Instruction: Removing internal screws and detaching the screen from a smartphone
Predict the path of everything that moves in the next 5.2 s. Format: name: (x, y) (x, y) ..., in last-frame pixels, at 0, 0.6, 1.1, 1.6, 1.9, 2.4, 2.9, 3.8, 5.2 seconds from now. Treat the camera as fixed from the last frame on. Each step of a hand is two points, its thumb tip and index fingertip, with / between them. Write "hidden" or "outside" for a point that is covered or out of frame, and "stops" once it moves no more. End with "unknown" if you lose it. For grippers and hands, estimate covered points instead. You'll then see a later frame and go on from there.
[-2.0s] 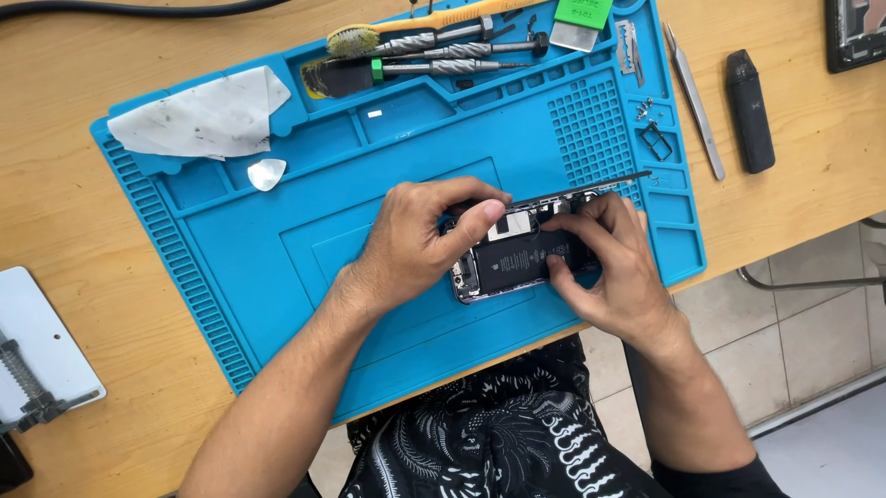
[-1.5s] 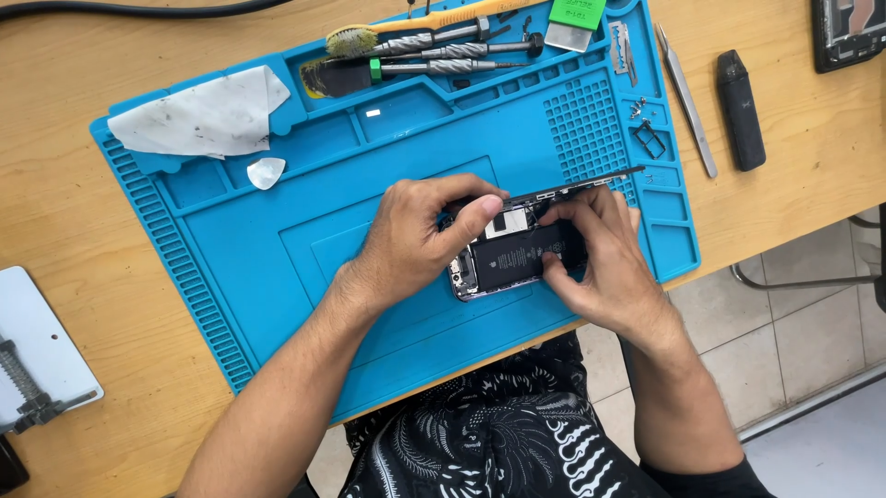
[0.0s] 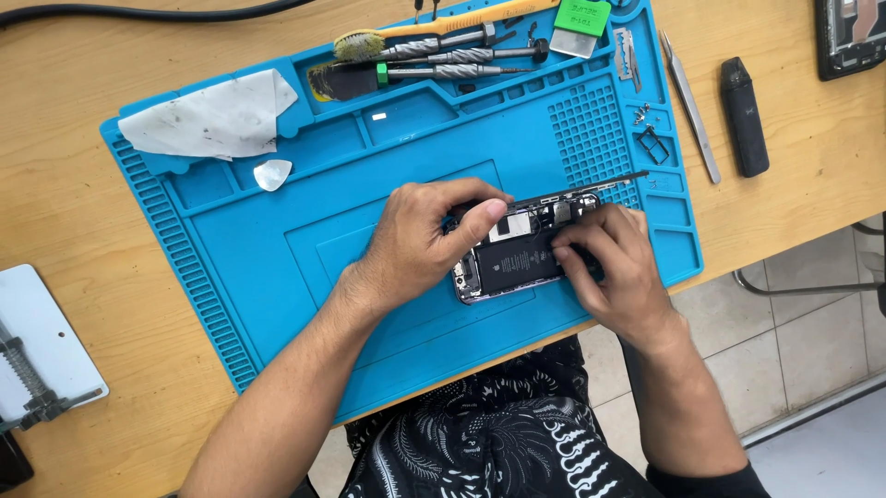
left hand: (502, 199)/(511, 206) (505, 198)/(514, 202) (504, 196)/(515, 202) (504, 199)/(515, 203) (502, 195)/(515, 202) (502, 198)/(514, 204) (502, 198)/(515, 202) (501, 200)/(511, 208) (512, 302)/(515, 242)
right hand: (560, 245)/(557, 242) (565, 266)/(552, 249) (560, 240)/(559, 231) (563, 224)/(559, 220) (561, 221)/(558, 220) (599, 215)/(578, 208) (568, 236)/(560, 225) (559, 243)/(550, 232) (680, 245)/(681, 232)

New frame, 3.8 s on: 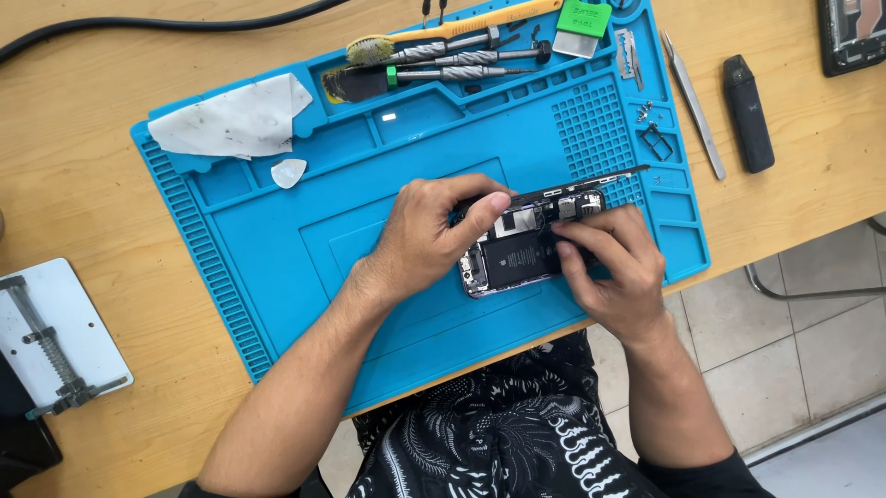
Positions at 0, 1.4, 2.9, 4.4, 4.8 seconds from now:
black smartphone: (536, 241) (547, 245) (433, 352) stops
black tape dispenser with yellow tape: (19, 436) (19, 436) outside (61, 470) (60, 470)
left hand: (505, 192)/(515, 202) (517, 292)/(520, 236) (32, 467)/outside (136, 421)/outside (141, 423)/outside
right hand: (564, 237)/(555, 226) (684, 238)/(684, 224) outside (84, 468)/(92, 437) (100, 455)/(112, 432)

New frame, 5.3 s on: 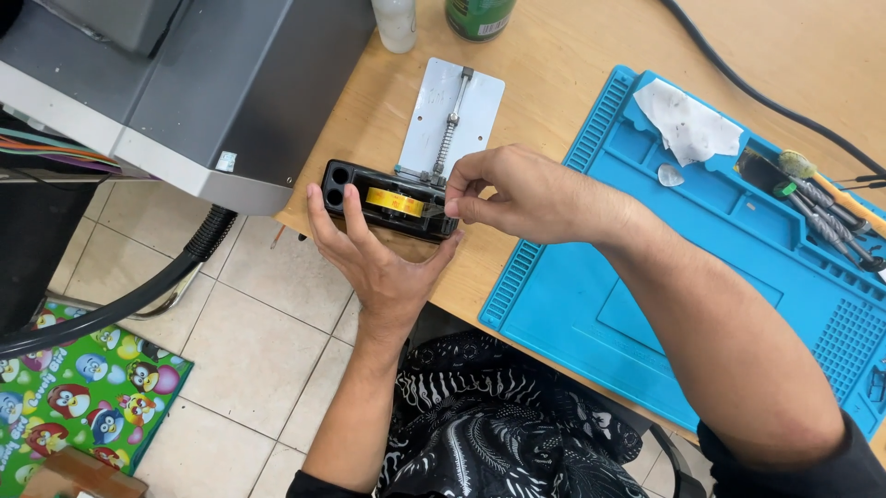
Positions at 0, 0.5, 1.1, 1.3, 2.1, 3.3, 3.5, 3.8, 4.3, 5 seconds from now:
black smartphone: (794, 378) (794, 378) (794, 378) (794, 378) (794, 378) (786, 374) (786, 373) (774, 365) stops
small piece of clear tape: hidden (464, 212) (466, 212) (464, 213) (607, 248) (811, 474) (810, 476) (810, 473) (830, 445) hidden
left hand: (464, 229)/(350, 191) (464, 228)/(349, 188) (463, 233)/(349, 188) (464, 232)/(349, 189) (470, 236)/(357, 193) (692, 366)/(805, 339) (700, 367)/(820, 343) (763, 405)/(847, 387) (834, 445)/(844, 442) (647, 391)/(648, 398)
right hand: (454, 208)/(452, 218) (462, 214)/(464, 231) (463, 213)/(471, 228) (460, 214)/(470, 225) (620, 253)/(592, 253) outside/(828, 466) outside/(820, 461) outside/(810, 454) outside/(790, 447) (764, 434)/(742, 374)

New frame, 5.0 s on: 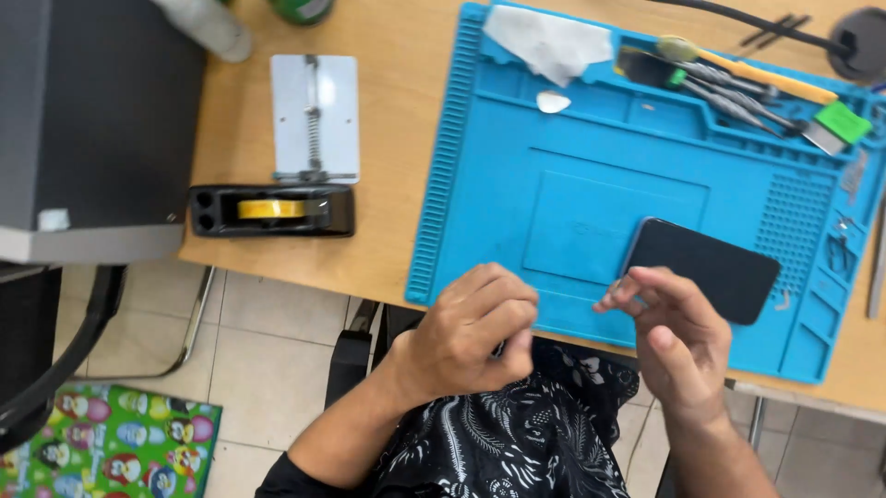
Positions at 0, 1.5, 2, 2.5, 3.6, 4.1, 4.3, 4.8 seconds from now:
black tape dispenser with yellow tape: (273, 210) (273, 210) (240, 201) (254, 206) (258, 228) stops
small piece of clear tape: hidden (270, 198) (296, 208) (308, 204) (310, 210) (350, 195) (349, 182) hidden
left hand: (515, 321)/(518, 328) (328, 265)/(326, 264) (331, 278)/(331, 277) (325, 276)/(327, 275) (237, 276)/(245, 284) (233, 274)/(243, 282) (212, 338)/(217, 330) (305, 302)/(312, 294)
right hand: (651, 328)/(629, 272) (274, 197)/(286, 207) (296, 204)/(309, 214) (313, 207)/(314, 209) (323, 201)/(329, 213) (344, 191)/(363, 201) (354, 186)/(353, 188) (429, 158)/(416, 159)

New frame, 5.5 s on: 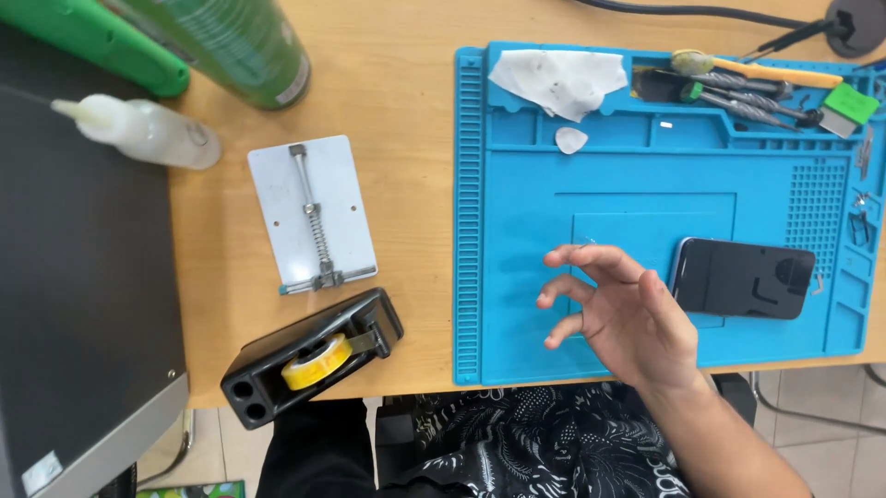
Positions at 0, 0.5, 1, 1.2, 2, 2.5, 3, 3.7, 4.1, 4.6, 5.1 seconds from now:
black smartphone: (742, 279) (742, 279) (742, 279) (742, 279) (762, 284) (765, 283) (777, 288) (777, 283) (782, 283) (781, 276) (790, 275)
small piece of clear tape: hidden hidden hidden hidden outside outside outside (781, 335) (725, 316) hidden hidden
left hand: (356, 340)/(364, 339) (341, 407)/(350, 406) (656, 382)/(661, 357) (683, 331)/(752, 271) (700, 318)/(781, 245) (700, 319)/(783, 239) (725, 322)/(784, 233) (759, 300)/(748, 241) (782, 284)/(750, 237) (786, 279)/(750, 231) (787, 275)/(769, 225)
right hand: (643, 281)/(571, 262) (815, 385)/(794, 335) (821, 385)/(813, 364) (838, 375)/(841, 370) outside outside outside (790, 338)/(781, 337) (734, 318)/(730, 319) (714, 283)/(706, 297) (704, 281)/(699, 299)

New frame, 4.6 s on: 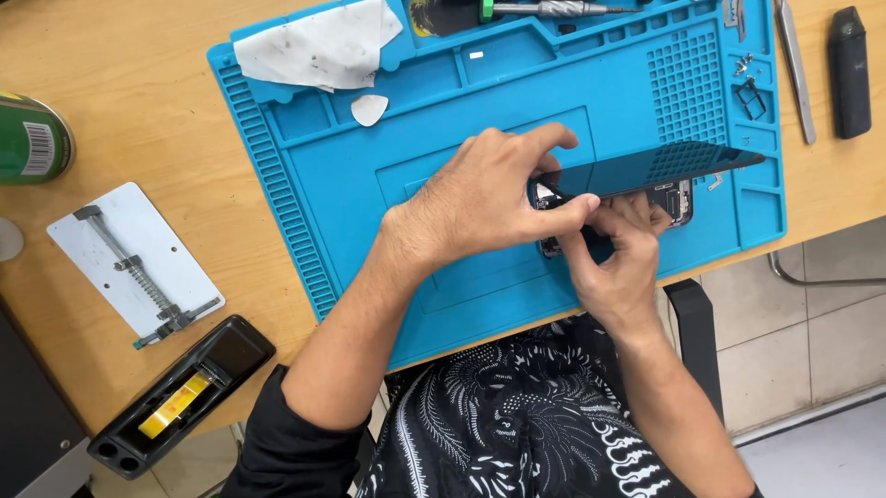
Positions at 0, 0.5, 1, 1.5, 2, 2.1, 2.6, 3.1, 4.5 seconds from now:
black smartphone: (623, 194) (631, 189) (631, 188) (631, 187) (633, 186) (633, 187) (635, 185) (632, 185) (642, 189)
left hand: (592, 207)/(570, 156) (591, 202)/(581, 146) stops
right hand: (567, 216)/(568, 232) (563, 215)/(567, 234) (562, 217)/(564, 239) (568, 208)/(576, 240) (569, 209)/(577, 238) (569, 210)/(578, 238) (565, 210)/(578, 236) (560, 209)/(579, 239) (561, 238)/(562, 210)

